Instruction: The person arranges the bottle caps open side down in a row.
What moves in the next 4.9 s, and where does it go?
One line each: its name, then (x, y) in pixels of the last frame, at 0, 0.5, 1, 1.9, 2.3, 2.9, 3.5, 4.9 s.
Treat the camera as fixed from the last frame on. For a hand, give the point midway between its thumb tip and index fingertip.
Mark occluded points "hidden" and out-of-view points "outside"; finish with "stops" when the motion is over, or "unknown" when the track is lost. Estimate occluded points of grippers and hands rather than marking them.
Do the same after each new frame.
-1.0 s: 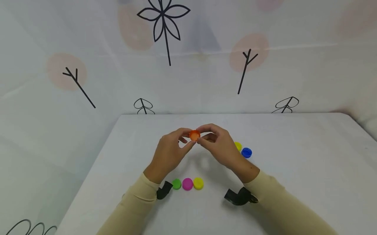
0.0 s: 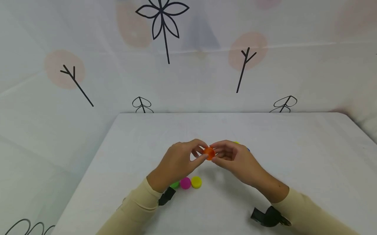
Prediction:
orange bottle cap: (209, 153) (212, 158) (211, 163) (210, 166) (209, 171) (209, 177) (207, 180) (208, 181)
left hand: (213, 154) (217, 161) (216, 167) (213, 172) (212, 175) (211, 181) (209, 183) (208, 183)
right hand: (215, 155) (218, 163) (217, 163) (215, 168) (215, 174) (215, 180) (214, 183) (214, 183)

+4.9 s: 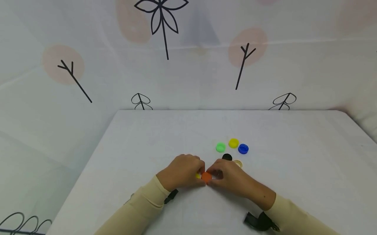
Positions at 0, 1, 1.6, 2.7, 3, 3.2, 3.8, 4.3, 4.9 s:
cream white bottle cap: (237, 164) (237, 164) (237, 164) (235, 169) (234, 170) (234, 171) (234, 173) (232, 164) (232, 163)
left hand: (207, 179) (213, 170) (231, 169) (234, 172) (233, 172) (233, 172) (232, 173) (233, 168) (232, 166)
right hand: (213, 180) (222, 169) (241, 161) (241, 171) (240, 172) (240, 173) (238, 175) (237, 169) (236, 166)

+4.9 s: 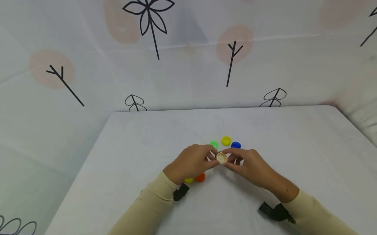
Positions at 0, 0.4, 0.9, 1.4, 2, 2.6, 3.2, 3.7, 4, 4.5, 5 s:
cream white bottle cap: (221, 157) (220, 158) (219, 161) (218, 162) (217, 164) (216, 167) (215, 172) (214, 175) stops
left hand: (224, 161) (222, 163) (222, 165) (221, 166) (219, 167) (219, 173) (217, 176) stops
right hand: (228, 161) (225, 161) (226, 159) (225, 162) (223, 166) (222, 171) (222, 175) stops

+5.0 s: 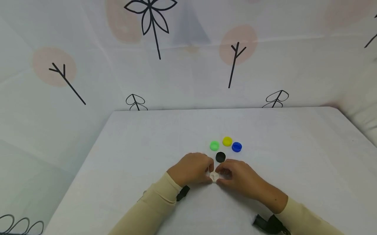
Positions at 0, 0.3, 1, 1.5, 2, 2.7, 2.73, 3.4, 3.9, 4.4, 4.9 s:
left hand: (216, 177) (219, 165) (221, 161) (221, 162) (223, 164) (224, 165) (224, 165) (223, 158) (225, 156) stops
right hand: (222, 178) (226, 170) (231, 159) (231, 161) (232, 162) (231, 164) (231, 164) (229, 159) (231, 157) stops

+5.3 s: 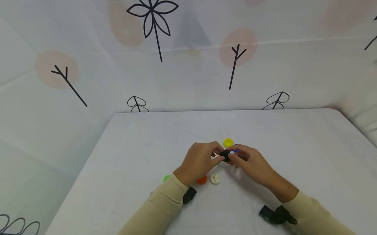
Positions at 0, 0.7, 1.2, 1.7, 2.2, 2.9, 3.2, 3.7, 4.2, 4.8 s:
black bottle cap: (226, 155) (227, 160) (224, 162) (225, 163) (225, 167) (225, 171) (225, 174) (227, 176) stops
left hand: (230, 157) (231, 162) (228, 164) (228, 166) (227, 170) (227, 174) (227, 176) (228, 178) stops
right hand: (232, 155) (233, 160) (233, 162) (231, 164) (231, 168) (232, 174) (233, 176) (233, 178) stops

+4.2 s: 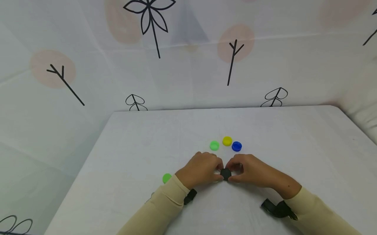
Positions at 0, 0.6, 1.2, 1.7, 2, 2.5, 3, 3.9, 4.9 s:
left hand: (227, 176) (228, 176) (229, 176) (229, 176) (229, 175) (238, 159) (244, 153) (239, 157) (239, 146)
right hand: (233, 176) (233, 176) (234, 176) (234, 175) (235, 175) (244, 152) (246, 146) (243, 153) (242, 151)

